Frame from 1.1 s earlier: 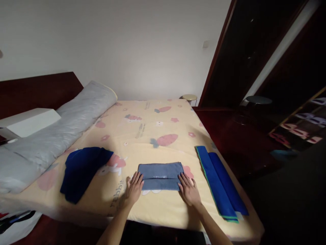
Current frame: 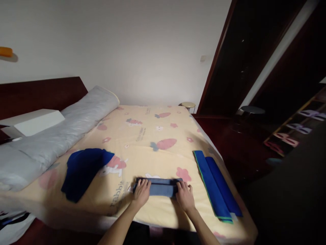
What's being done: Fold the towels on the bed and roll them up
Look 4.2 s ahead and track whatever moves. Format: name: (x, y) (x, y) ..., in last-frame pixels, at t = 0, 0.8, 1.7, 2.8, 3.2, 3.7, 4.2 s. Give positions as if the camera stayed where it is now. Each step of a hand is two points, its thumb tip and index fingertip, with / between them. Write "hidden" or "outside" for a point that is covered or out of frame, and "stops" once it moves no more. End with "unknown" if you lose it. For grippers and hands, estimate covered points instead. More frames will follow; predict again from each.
gray-blue towel: (159, 187) (160, 188) (158, 183) (164, 199) (168, 203) (214, 147) (210, 175)
left hand: (147, 189)/(150, 183) (157, 202)/(164, 191) (150, 186)/(156, 176) (160, 211)/(165, 202) (161, 216)/(161, 205) (159, 233)/(160, 204) (158, 233)/(160, 205)
right hand: (180, 193)/(176, 185) (167, 205)/(162, 189) (163, 189)/(159, 177) (167, 199)/(161, 186) (174, 205)/(167, 192) (229, 148)/(228, 139) (227, 205)/(226, 199)

